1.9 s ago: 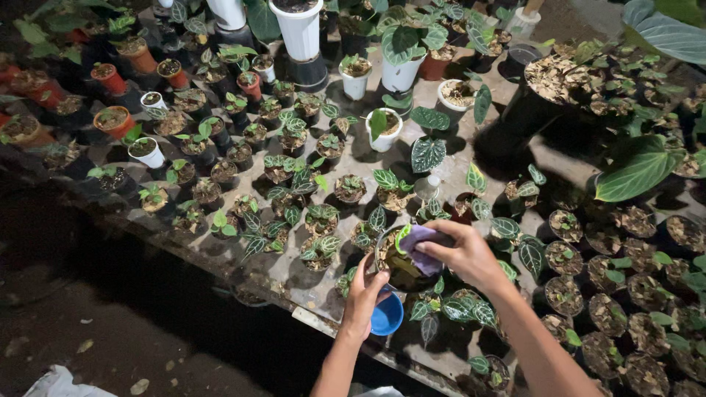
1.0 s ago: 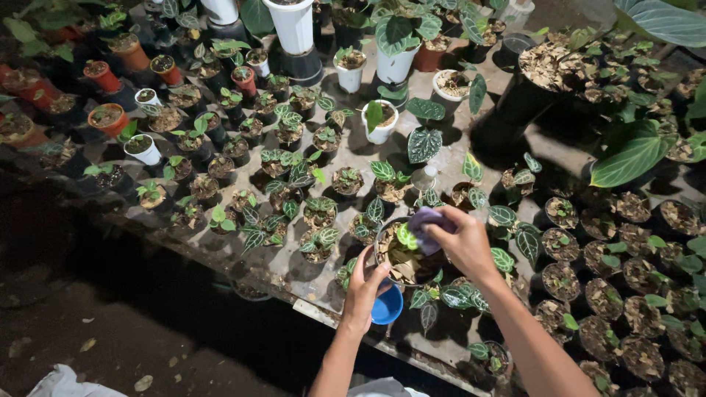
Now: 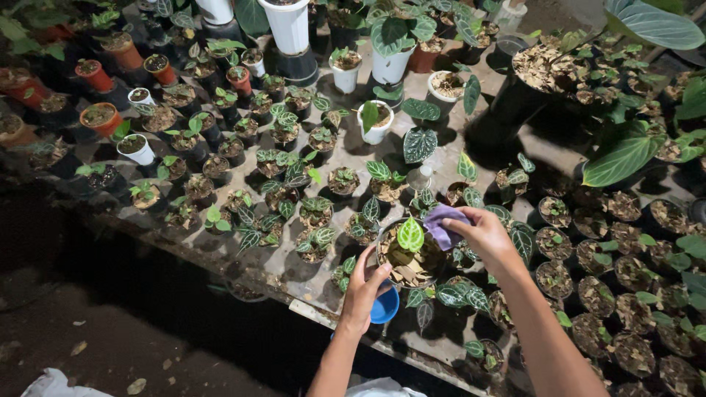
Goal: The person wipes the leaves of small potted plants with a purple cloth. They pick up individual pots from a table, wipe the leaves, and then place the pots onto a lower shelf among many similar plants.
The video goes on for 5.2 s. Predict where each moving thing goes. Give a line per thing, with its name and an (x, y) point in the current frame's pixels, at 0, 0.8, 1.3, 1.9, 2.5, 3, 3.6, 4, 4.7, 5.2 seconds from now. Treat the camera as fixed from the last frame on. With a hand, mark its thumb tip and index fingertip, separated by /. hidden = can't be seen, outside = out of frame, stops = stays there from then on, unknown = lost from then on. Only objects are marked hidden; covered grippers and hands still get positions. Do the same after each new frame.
black pot with a bright lime-green leaf: (410, 253) (421, 259) (419, 253) (419, 251) (413, 248) (418, 251) (419, 253) (428, 257) (431, 262) (425, 256)
purple cloth: (446, 225) (435, 210) (425, 238) (440, 230) (446, 233) (441, 239) (438, 227) (453, 202) (408, 231) (431, 211)
left hand: (387, 266)/(379, 245) (394, 270)/(387, 247) (393, 268)/(385, 243) (393, 264)/(387, 242) (390, 261)/(384, 242) (393, 263)/(387, 243) (394, 264)/(387, 243) (401, 267)/(393, 244) (406, 266)/(396, 245) (394, 266)/(386, 243)
right hand: (444, 221)/(439, 216) (438, 205)/(429, 202) (424, 234)/(416, 220) (442, 233)/(435, 216) (446, 233)/(442, 222) (441, 237)/(437, 222) (439, 226)/(432, 214) (459, 208)/(448, 197) (415, 236)/(412, 234) (441, 210)/(430, 214)

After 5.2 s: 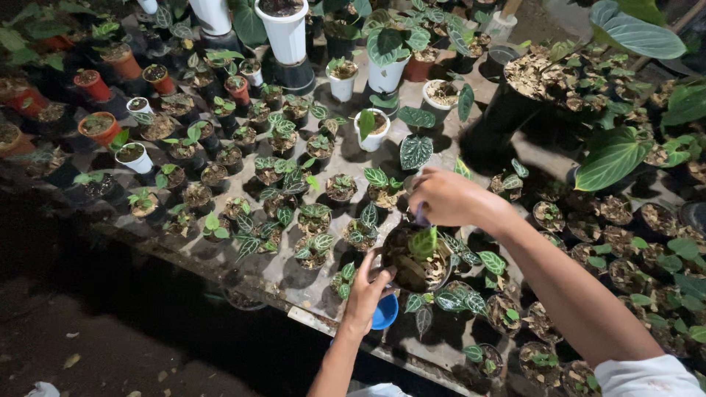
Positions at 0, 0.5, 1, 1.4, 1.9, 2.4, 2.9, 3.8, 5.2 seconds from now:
black pot with a bright lime-green leaf: (418, 259) (400, 238) (394, 240) (369, 253) (346, 275) (347, 279) (349, 275) (416, 247) (470, 328)
purple cloth: (421, 214) (463, 197) (467, 226) (430, 231) (374, 282) hidden hidden hidden (353, 343)
left hand: (388, 271)/(378, 248) (378, 252)/(368, 235) (377, 261)/(367, 243) (362, 280)/(345, 268) (345, 303)/(324, 294) (347, 304)/(326, 298) (348, 300)/(326, 293) (408, 270)/(387, 258) (454, 384)/(438, 364)
right hand: (430, 212)/(421, 217) (469, 198)/(462, 177) (471, 223)/(465, 214) (434, 228)/(428, 220) (376, 281)/(373, 277) (373, 311)/(365, 302) (377, 271)/(374, 264) (449, 250)/(435, 245) (502, 316)/(481, 307)

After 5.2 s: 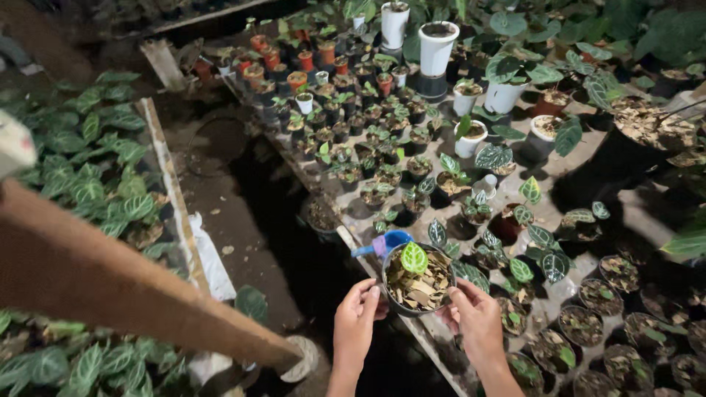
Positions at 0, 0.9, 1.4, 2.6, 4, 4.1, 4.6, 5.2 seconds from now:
black pot with a bright lime-green leaf: (419, 278) (330, 302) (312, 327) outside outside outside outside outside
left hand: (376, 290)/(380, 281) (299, 322)/(302, 313) (289, 362)/(286, 353) outside unknown
right hand: (453, 290)/(447, 281) (371, 299)/(365, 289) (346, 309)/(333, 302) outside outside outside outside outside

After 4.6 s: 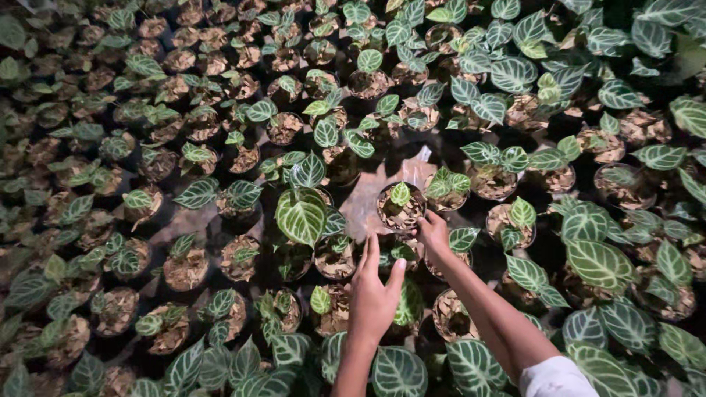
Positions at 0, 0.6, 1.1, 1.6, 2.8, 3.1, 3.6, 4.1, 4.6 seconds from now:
black pot with a bright lime-green leaf: (400, 206) (393, 201) (388, 197) (399, 189) stops
left hand: (401, 260)/(370, 231) (404, 250)/(377, 226) (403, 263)/(379, 237) (405, 348)/(379, 303) outside outside outside (506, 367)/(475, 326) (493, 345)/(465, 311)
right hand: (419, 218)/(413, 213) (410, 212)/(409, 205) (401, 213)/(395, 211) (428, 283)/(433, 266) outside outside outside (515, 304)/(515, 298) (478, 296)/(483, 296)

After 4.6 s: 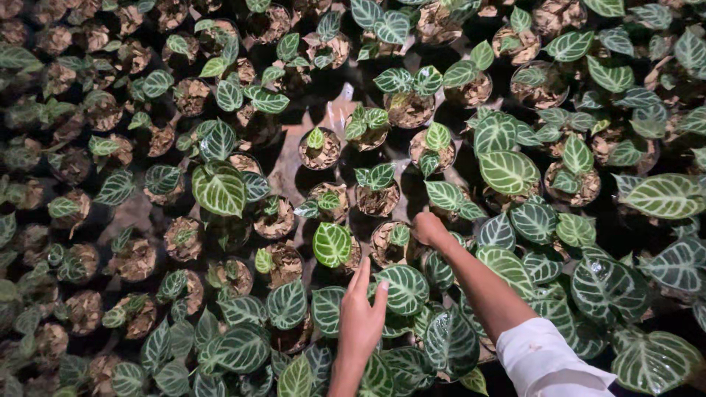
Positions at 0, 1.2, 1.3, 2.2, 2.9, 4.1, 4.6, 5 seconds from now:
black pot with a round green leaf: (393, 244) (406, 222) (408, 223) outside outside outside hidden hidden
left hand: (384, 281)/(364, 258) (369, 298)/(350, 274) (366, 300)/(348, 276) outside outside outside outside outside
right hand: (411, 230)/(416, 229) (442, 206)/(436, 198) (446, 203)/(441, 195) outside/(468, 389) outside outside unknown

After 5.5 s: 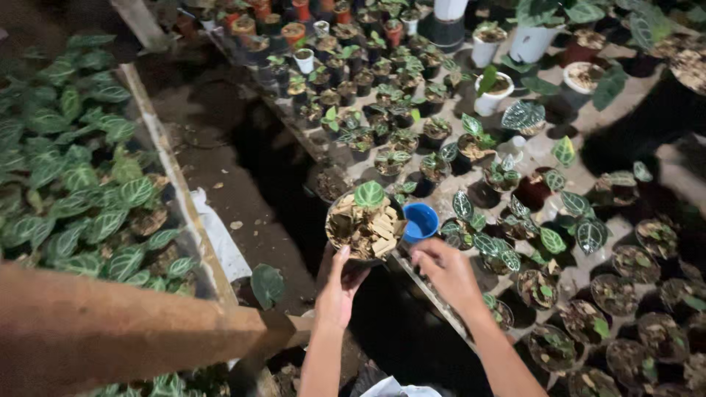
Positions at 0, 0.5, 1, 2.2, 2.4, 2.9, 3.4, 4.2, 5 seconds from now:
purple cloth: (369, 219) (384, 242) (399, 266) (398, 257) (398, 256) (439, 203) (418, 153) (420, 142) (431, 154)
black pot with a round green leaf: (365, 226) (375, 216) (355, 240) (353, 217) (354, 214) (377, 177) (381, 166) (378, 157) (390, 153)
left hand: (342, 251)/(338, 237) (356, 237)/(354, 221) (338, 257)/(334, 247) (338, 230)/(336, 222) (339, 228)/(336, 219) (359, 190)/(358, 180) (357, 171)/(365, 167) (352, 159)/(362, 156) (367, 153)/(376, 151)
right hand: (417, 255)/(413, 253) (421, 268)/(421, 268) (383, 278)/(387, 261) (393, 253)/(392, 242) (396, 246)/(400, 240) (427, 185)/(433, 176) (394, 134)/(404, 123) (396, 128)/(403, 109) (408, 138)/(420, 129)

